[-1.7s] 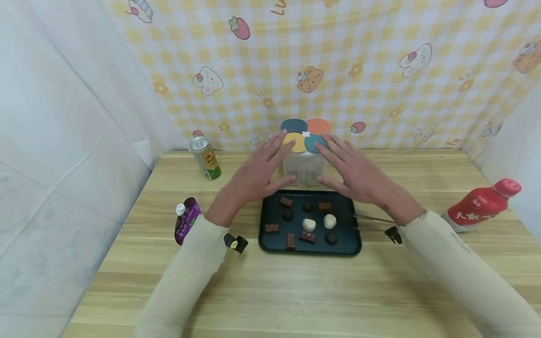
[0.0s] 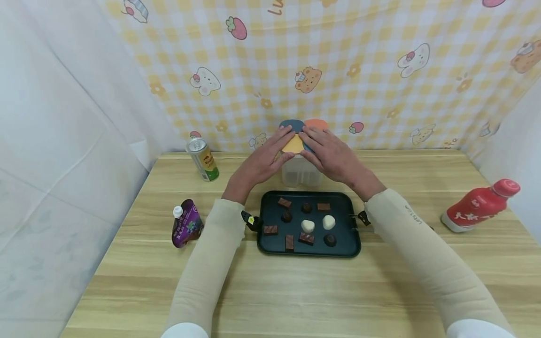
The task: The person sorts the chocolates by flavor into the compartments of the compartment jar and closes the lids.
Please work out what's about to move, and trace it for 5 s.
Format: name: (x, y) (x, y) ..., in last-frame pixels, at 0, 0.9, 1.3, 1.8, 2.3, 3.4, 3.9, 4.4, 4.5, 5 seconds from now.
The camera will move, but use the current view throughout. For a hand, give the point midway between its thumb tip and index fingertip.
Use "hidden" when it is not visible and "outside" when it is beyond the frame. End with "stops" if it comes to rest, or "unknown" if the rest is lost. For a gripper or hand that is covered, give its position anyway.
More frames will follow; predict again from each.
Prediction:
yellow flip lid: (292, 145) (292, 145) (292, 145) (292, 145) (293, 140) (301, 128) stops
left hand: (292, 142) (291, 143) (291, 143) (291, 143) (292, 137) (293, 120) stops
right hand: (298, 144) (298, 145) (299, 145) (298, 144) (298, 144) (297, 142) (301, 142) (328, 158) (335, 165) (368, 212)

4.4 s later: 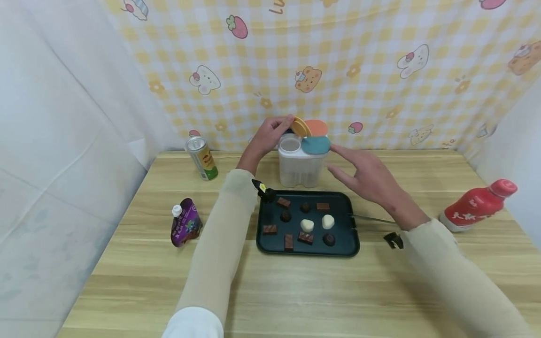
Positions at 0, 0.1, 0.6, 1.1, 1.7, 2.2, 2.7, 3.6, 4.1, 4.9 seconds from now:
metal tongs: (382, 221) (382, 221) (382, 221) (382, 221) (376, 219) (367, 214) (349, 214) (346, 218) stops
right hand: (328, 157) (334, 165) (367, 212) (385, 229) (386, 231) (381, 227) (367, 226) (361, 229) stops

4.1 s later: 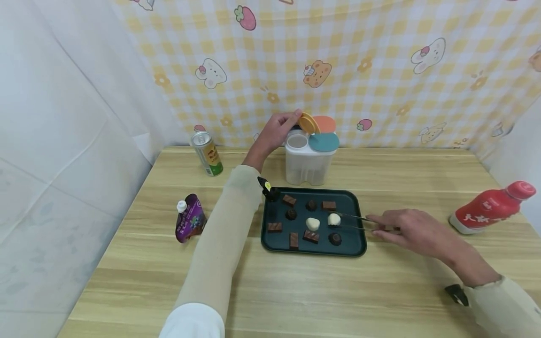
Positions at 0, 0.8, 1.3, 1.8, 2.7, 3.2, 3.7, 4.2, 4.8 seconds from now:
metal tongs: (365, 223) (364, 221) (360, 201) (340, 159) (321, 151) (327, 156) (341, 201) (344, 218) (343, 223)
white chocolate: (334, 220) (334, 219) (329, 195) (313, 151) (297, 141) (294, 172) stops
right hand: (369, 229) (370, 227) (372, 209) (351, 168) (326, 156) (333, 163) (350, 208) (353, 226) (350, 228)

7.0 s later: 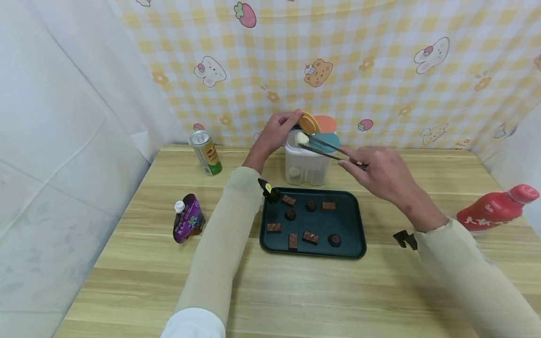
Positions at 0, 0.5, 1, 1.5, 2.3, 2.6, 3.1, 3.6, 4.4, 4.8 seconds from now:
yellow flip lid: (309, 122) (309, 122) (309, 123) (309, 122) (309, 123) (309, 122) (309, 122) (309, 123) (303, 131) (297, 141)
metal tongs: (332, 152) (332, 151) (334, 152) (353, 180) (377, 221) (377, 221) (376, 221) (374, 221) (364, 215) (364, 215)
white chocolate: (302, 139) (304, 176) stops
left hand: (300, 116) (300, 117) (299, 117) (300, 116) (300, 116) (300, 116) (300, 117) (300, 116) (298, 122) (297, 128)
right hand: (339, 157) (338, 156) (339, 156) (360, 188) (382, 227) (382, 228) (380, 230) (377, 226) (314, 133) (301, 139)

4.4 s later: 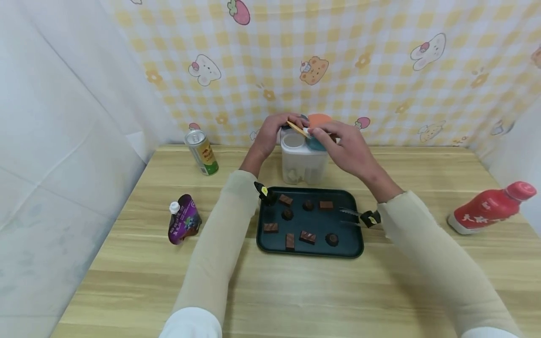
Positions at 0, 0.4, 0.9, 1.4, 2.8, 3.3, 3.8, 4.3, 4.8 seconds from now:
yellow flip lid: (298, 130) (293, 139) (292, 139) (292, 140) (302, 146) (302, 146) (302, 146) (302, 146) hidden
teal flip lid: (317, 144) (317, 144) (317, 144) (317, 144) (317, 144) (317, 144) (324, 139) (324, 132) (322, 127)
left hand: (294, 120) (293, 126) (293, 124) (291, 124) (315, 137) (316, 139) (315, 137) (315, 134) (313, 130)
right hand: (310, 131) (297, 137) (295, 141) (295, 144) (323, 139) (324, 140) (324, 137) (332, 129) (344, 152)

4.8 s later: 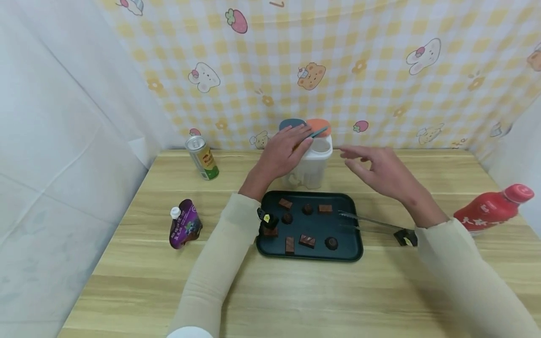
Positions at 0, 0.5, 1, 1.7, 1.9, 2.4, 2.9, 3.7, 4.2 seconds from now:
metal tongs: (375, 224) (375, 224) (375, 224) (375, 223) (373, 223) (370, 221) (358, 223) (359, 238) (360, 239)
right hand: (341, 155) (364, 210) (382, 233) (380, 233) (380, 233) (378, 232) (373, 231) (368, 244) (369, 245)

